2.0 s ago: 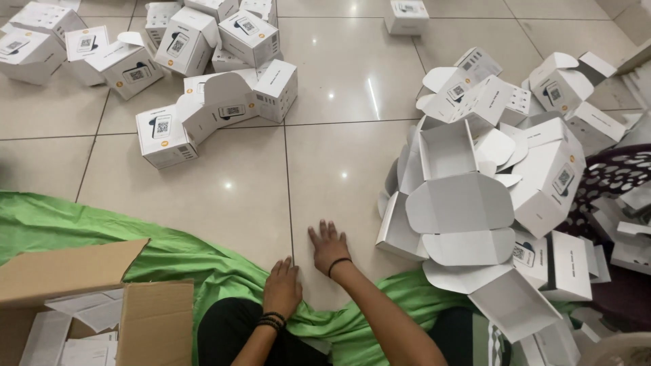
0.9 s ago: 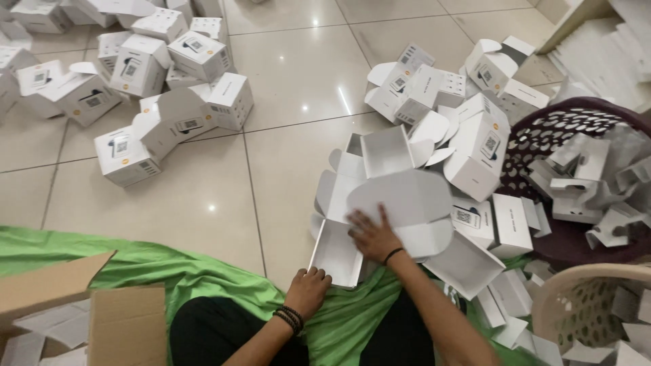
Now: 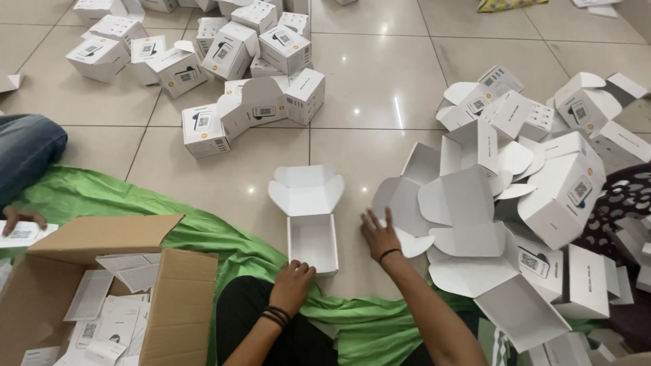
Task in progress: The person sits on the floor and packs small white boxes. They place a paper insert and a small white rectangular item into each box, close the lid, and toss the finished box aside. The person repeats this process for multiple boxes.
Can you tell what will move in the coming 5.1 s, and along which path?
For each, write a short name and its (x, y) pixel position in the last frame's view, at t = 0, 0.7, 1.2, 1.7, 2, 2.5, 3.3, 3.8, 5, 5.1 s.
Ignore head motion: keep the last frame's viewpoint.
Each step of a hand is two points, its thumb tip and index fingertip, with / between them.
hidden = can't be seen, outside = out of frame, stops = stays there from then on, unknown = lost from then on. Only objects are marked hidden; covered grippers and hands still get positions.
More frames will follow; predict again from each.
white product box: (310, 226) (345, 226) stops
white Jio leaflets: hidden hidden outside outside outside (172, 349) outside outside (199, 357) (216, 341)
left hand: (304, 282)/(310, 273) (179, 298)/(177, 285) outside outside outside outside outside outside outside outside
right hand: (375, 239)/(365, 226) (253, 290)/(248, 271) outside outside/(129, 343) (149, 325)/(140, 322) (165, 343)/(163, 342) (181, 352)/(178, 355) outside/(129, 353) (191, 344)/(189, 337) (207, 330)/(209, 321)

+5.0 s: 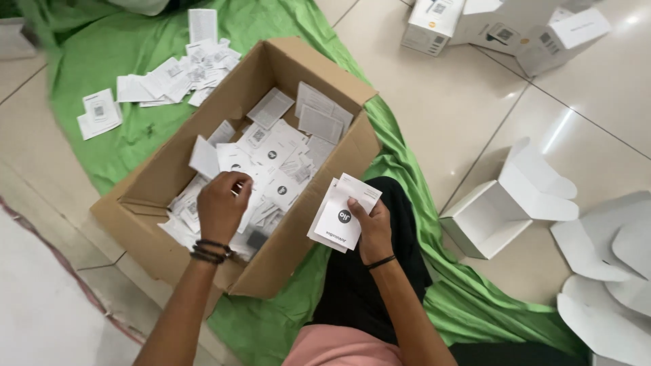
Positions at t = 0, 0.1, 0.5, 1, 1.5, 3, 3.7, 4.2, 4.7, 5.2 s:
white product box: (496, 208) (496, 208) (496, 208) (496, 208) (496, 208) (496, 208) (513, 205) (529, 197) stops
white Jio leaflets: (344, 213) (361, 213) (484, 230) (495, 214) (496, 217) (496, 217) hidden hidden hidden hidden
small white card: hidden (309, 186) (474, 216) hidden hidden hidden hidden hidden hidden hidden
white slotted cardboard insert: hidden hidden hidden hidden outside (581, 286) (501, 220) (520, 226) stops
left hand: (253, 185)/(248, 181) (311, 195)/(303, 177) (476, 225)/(478, 210) (527, 272)/(533, 262) outside (581, 287)/(565, 257) (483, 256)/(479, 242) outside outside outside
right hand: (353, 201)/(350, 195) (369, 201)/(369, 194) (490, 219)/(492, 218) (511, 222)/(532, 214) outside (629, 311)/(633, 294) (513, 215)/(526, 199) outside outside outside

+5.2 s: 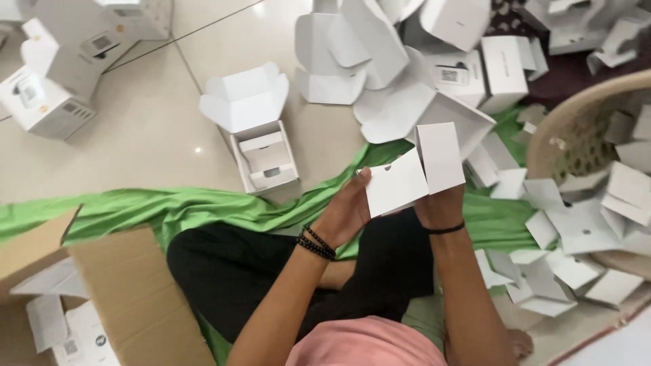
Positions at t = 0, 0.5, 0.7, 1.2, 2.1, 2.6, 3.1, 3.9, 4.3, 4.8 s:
white product box: (257, 140) (257, 140) (257, 140) (257, 140) (261, 137) (253, 133) (252, 153) (263, 148) (251, 152) (248, 149)
white folded cardboard tray: (415, 173) (258, 141) (254, 144) (259, 152) (264, 150) (262, 157) (262, 157) hidden hidden hidden
left hand: (359, 167)/(393, 166) (232, 148)/(216, 126) (242, 157)/(216, 124) (250, 173)/(227, 136) (255, 154)/(245, 138) (185, 96)/(206, 100) (175, 146)/(214, 136) (258, 179)/(244, 153) (224, 148)/(215, 135) (221, 146)/(211, 133)
right hand: (442, 161)/(429, 149) (286, 127)/(283, 110) (272, 140)/(277, 120) (279, 157)/(283, 137) (281, 168)/(289, 138) (280, 74)/(270, 85) (309, 114)/(280, 116) (279, 176)/(274, 142) (282, 129)/(277, 114) (271, 122)/(271, 109)

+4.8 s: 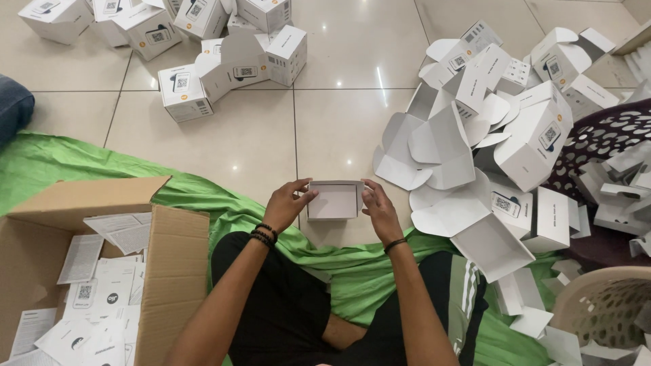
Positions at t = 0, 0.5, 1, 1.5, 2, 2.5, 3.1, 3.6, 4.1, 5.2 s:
white product box: (334, 203) (333, 200) (336, 160) (358, 2) hidden hidden hidden hidden hidden hidden
white product box: (401, 147) (401, 147) (401, 147) (401, 147) (401, 147) (412, 150) (408, 165) (318, 189) (331, 194) (311, 222)
left hand: (316, 193)/(309, 179) (318, 205)/(310, 188) (301, 220)/(298, 199) (304, 211)/(299, 203) (315, 223)/(311, 212) (407, 184)/(402, 170) (370, 179)/(374, 175) (285, 148)/(285, 133) (365, 236)/(352, 239) outside
right hand: (365, 191)/(364, 180) (353, 205)/(360, 186) (339, 235)/(332, 214) (324, 165)/(324, 148) (342, 258)/(339, 239) (408, 227)/(411, 219) (423, 225)/(423, 222) (414, 218)/(418, 210) (383, 230)/(386, 222) outside

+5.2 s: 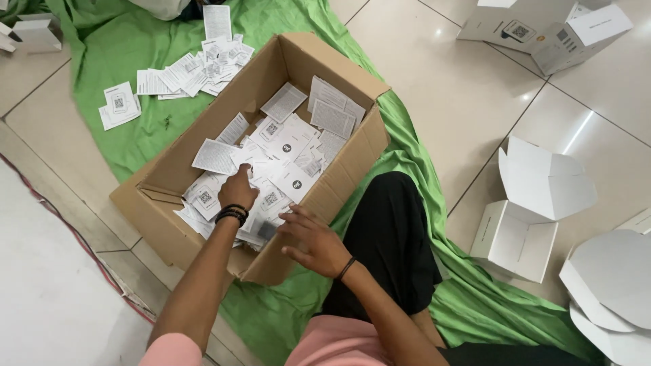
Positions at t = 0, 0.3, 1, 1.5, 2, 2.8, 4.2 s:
white Jio leaflets: (249, 168) (255, 187) (362, 202) (348, 205) (337, 196) (359, 203) (459, 199)
small white card: hidden hidden hidden hidden hidden (302, 180) (391, 177)
left hand: (259, 191)/(248, 168) (256, 171)/(258, 164) (253, 186)/(254, 169) (242, 178)/(245, 172) (282, 185)/(282, 180) (292, 191)/(289, 183) (390, 169)/(390, 164)
right hand: (286, 249)/(281, 230) (293, 217)/(295, 192) (372, 200)/(369, 196) (359, 201)/(354, 196) (349, 190)/(346, 181) (373, 200)/(367, 193) (439, 197)/(434, 187)

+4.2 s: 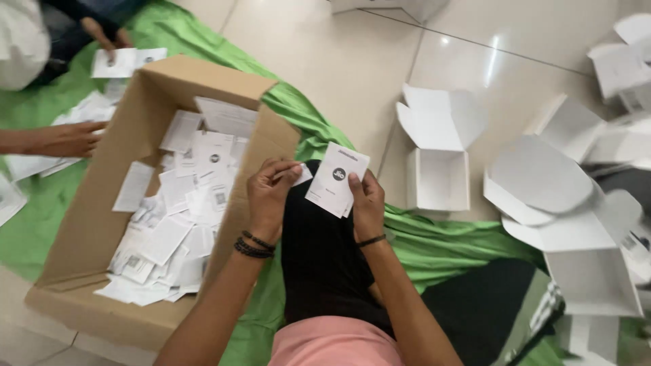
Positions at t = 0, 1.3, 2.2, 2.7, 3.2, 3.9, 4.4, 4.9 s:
white Jio leaflets: (337, 180) (577, 215) (577, 215) hidden hidden hidden hidden hidden
white slotted cardboard insert: hidden outside (602, 314) (471, 177) (444, 169) (448, 175) (448, 175) hidden
white folded cardboard tray: hidden hidden hidden outside outside outside (592, 237) (479, 178)
left hand: (297, 167)/(296, 162) (477, 217)/(486, 195) (568, 296)/(570, 267) (476, 158)/(498, 142) (493, 202)/(506, 191) outside (567, 249)/(594, 199) (482, 162)/(473, 148)
right hand: (353, 174)/(347, 167) (600, 337)/(613, 333) outside (507, 241)/(507, 231) (542, 278)/(537, 268) outside (630, 269)/outside (496, 188)/(512, 178)

